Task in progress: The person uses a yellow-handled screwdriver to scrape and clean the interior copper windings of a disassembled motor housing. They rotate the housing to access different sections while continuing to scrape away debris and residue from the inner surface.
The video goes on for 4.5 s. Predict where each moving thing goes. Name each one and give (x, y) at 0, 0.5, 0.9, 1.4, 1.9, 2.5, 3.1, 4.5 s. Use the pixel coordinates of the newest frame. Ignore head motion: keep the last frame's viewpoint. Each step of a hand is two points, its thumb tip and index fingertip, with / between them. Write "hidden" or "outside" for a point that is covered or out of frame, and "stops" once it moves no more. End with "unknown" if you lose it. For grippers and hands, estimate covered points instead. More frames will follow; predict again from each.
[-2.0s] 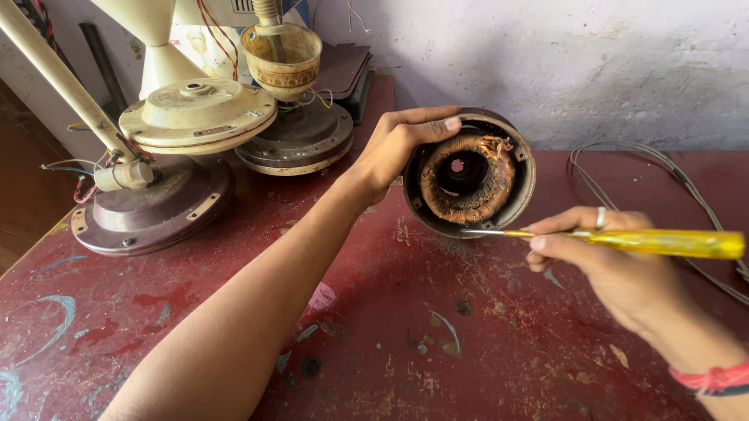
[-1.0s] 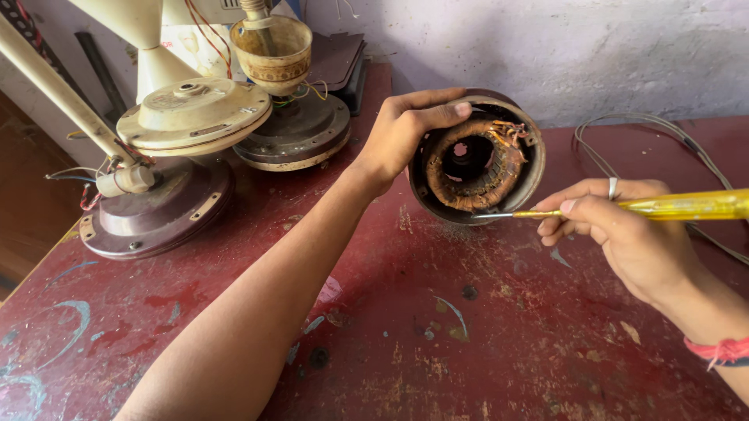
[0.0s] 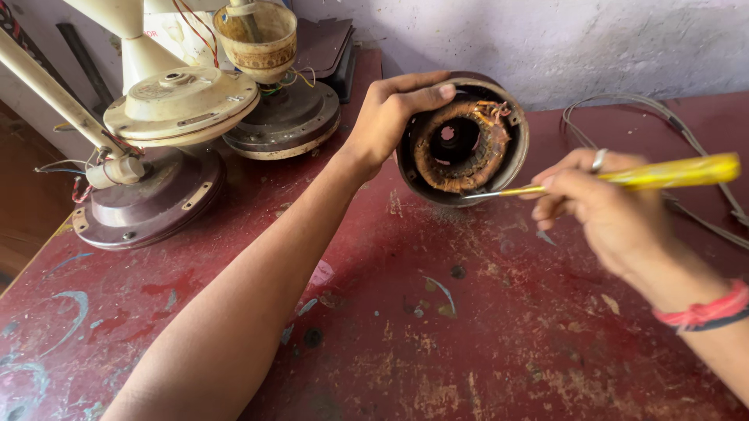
round motor housing with copper windings: (462, 139) (462, 135) (471, 137) (480, 140) (482, 139) (479, 137) (476, 138) (472, 137)
yellow-handled screwdriver: (602, 181) (557, 241) (551, 258) (530, 246) (505, 280) (525, 269) (538, 254) (576, 231)
left hand: (449, 89)/(446, 77) (443, 83)/(451, 77) (438, 92)/(433, 113) (476, 91)/(463, 95) (478, 90)/(466, 71) (477, 89)/(468, 72) (471, 88)/(462, 75) (466, 85)/(459, 73)
right hand: (553, 181)/(543, 186) (518, 246)/(504, 227) (515, 254)/(513, 230) (504, 253)/(497, 227) (490, 283)/(481, 262) (496, 257)/(495, 238) (504, 232)/(507, 226) (531, 223)/(533, 211)

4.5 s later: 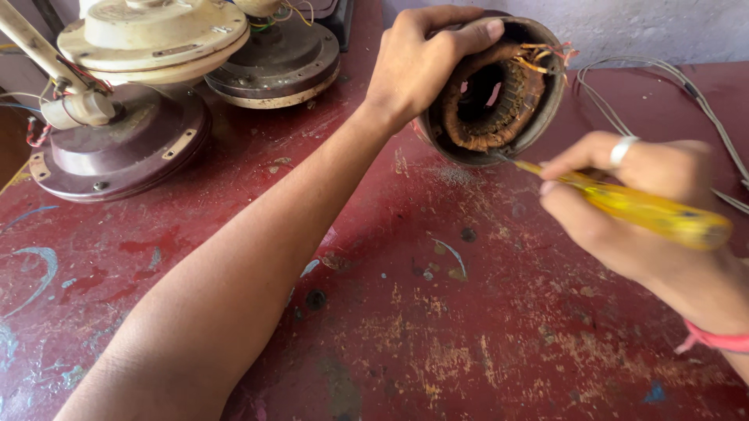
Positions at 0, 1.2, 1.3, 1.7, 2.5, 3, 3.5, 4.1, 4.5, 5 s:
yellow-handled screwdriver: (599, 193) (578, 190) (573, 196) (597, 206) (586, 183) (604, 193) (588, 186) (579, 185) (599, 201) (588, 183)
left hand: (492, 26)/(482, 14) (503, 31)/(485, 15) (501, 30)/(483, 14) (505, 34)/(489, 14) (499, 27)/(482, 12) (502, 35)/(483, 14) stops
right hand: (551, 184)/(553, 172) (535, 180)/(541, 173) (531, 179)/(537, 170) (546, 168)/(549, 169) (549, 166)/(549, 173) (550, 165)/(547, 171) (544, 169)/(548, 174) (545, 168)/(549, 174) (548, 162)/(552, 171) (547, 161)/(546, 170)

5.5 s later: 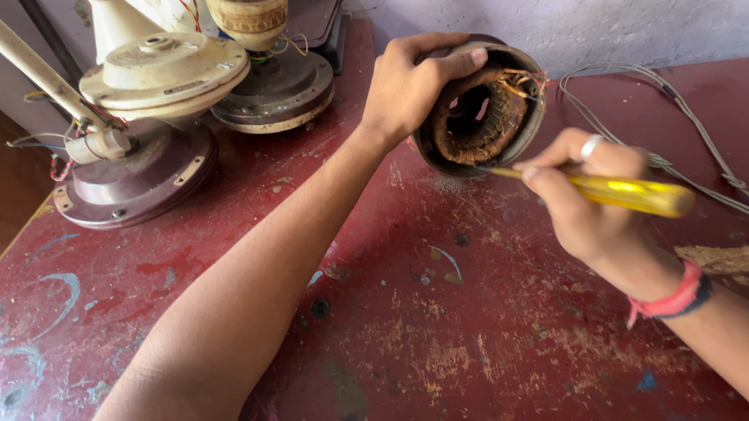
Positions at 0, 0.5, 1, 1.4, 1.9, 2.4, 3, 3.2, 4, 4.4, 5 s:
yellow-handled screwdriver: (578, 185) (584, 201) (568, 192) (579, 202) (580, 193) (581, 189) (620, 180) (605, 185) (592, 189) (569, 192) (558, 190)
left hand: (476, 54)/(459, 38) (479, 56)/(464, 37) (481, 56)/(466, 37) (485, 56)/(469, 36) (483, 52)/(467, 36) (481, 51)/(468, 38) (462, 47)/(454, 39) (479, 49)/(464, 35) (486, 55)/(464, 48) stops
right hand: (539, 166)/(535, 179) (533, 176)/(533, 182) (534, 174)/(536, 184) (533, 168)/(537, 175) (537, 168)/(539, 175) (537, 168)/(540, 174) (579, 156)/(572, 164) (553, 166)/(546, 170) (535, 162)/(533, 169) (525, 170)/(527, 174) (513, 169)/(520, 173)

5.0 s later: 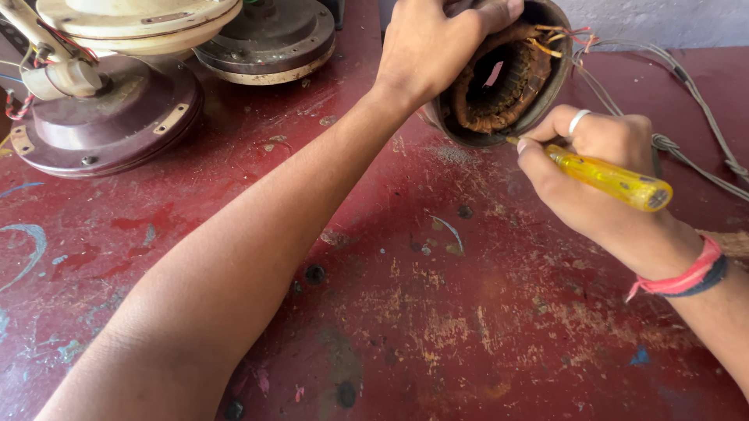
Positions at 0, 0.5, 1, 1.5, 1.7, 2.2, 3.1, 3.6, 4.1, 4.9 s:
yellow-handled screwdriver: (571, 164) (597, 163) (604, 158) (572, 158) (579, 167) (588, 167) (583, 167) (578, 169) (564, 157) (595, 156)
left hand: (509, 6)/outside (499, 2)/outside (499, 9)/(478, 9) (501, 8)/(484, 8) (500, 7)/(478, 6) (500, 2)/outside (503, 6)/outside outside stops
right hand: (526, 139)/(532, 144) (540, 130)/(538, 134) (547, 134)/(543, 138) (528, 141)/(526, 139) (529, 144)/(529, 140) (538, 140)/(536, 139) (526, 144)/(527, 136) (525, 153)/(523, 143) (521, 151)/(519, 140) (532, 142)/(528, 142)

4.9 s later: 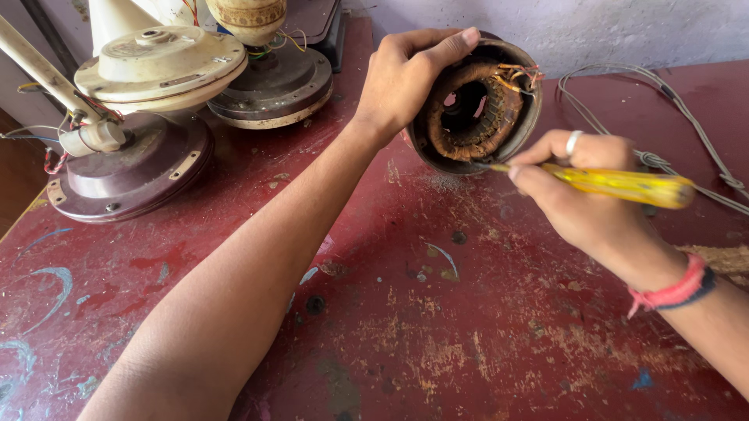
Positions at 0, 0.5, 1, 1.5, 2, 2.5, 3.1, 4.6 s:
yellow-handled screwdriver: (579, 179) (586, 185) (573, 182) (570, 180) (573, 184) (573, 183) (566, 192) (545, 185)
left hand: (470, 35)/(461, 38) (468, 33)/(461, 37) (466, 32)/(459, 36) (469, 34)/(462, 36) (472, 36)/(462, 37) (469, 33)/(460, 36) (468, 36)/(460, 38) (451, 37)/(456, 43)
right hand: (518, 168)/(515, 168) (524, 168)/(518, 170) (513, 176)/(511, 173) (510, 171)/(510, 168) (513, 170)/(509, 161) (509, 172)/(509, 166) (507, 176)/(508, 167) (495, 172)/(496, 169)

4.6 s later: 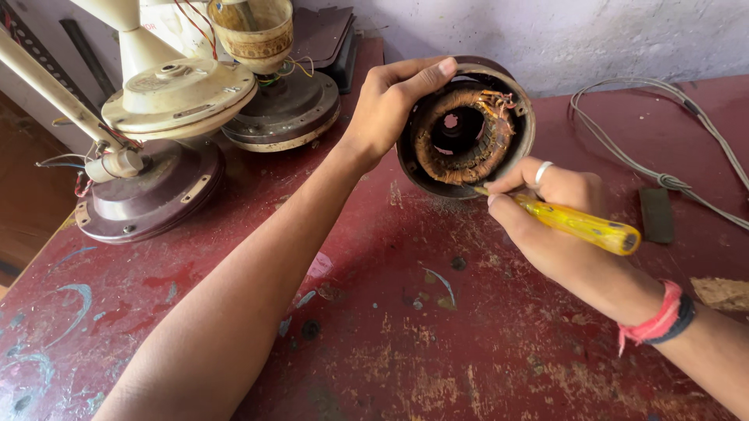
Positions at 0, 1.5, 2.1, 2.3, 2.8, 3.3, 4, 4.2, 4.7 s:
yellow-handled screwdriver: (547, 213) (596, 163) (576, 171) (599, 161) (564, 174) (556, 174) (551, 180) (561, 177) (610, 158)
right hand: (494, 198)/(495, 195) (540, 182)/(535, 179) (539, 182)/(526, 180) (549, 177)/(539, 174) (525, 181)/(519, 180) (517, 182)/(510, 180) (509, 180)/(506, 178) (514, 184)/(511, 185) (560, 167)/(556, 170)

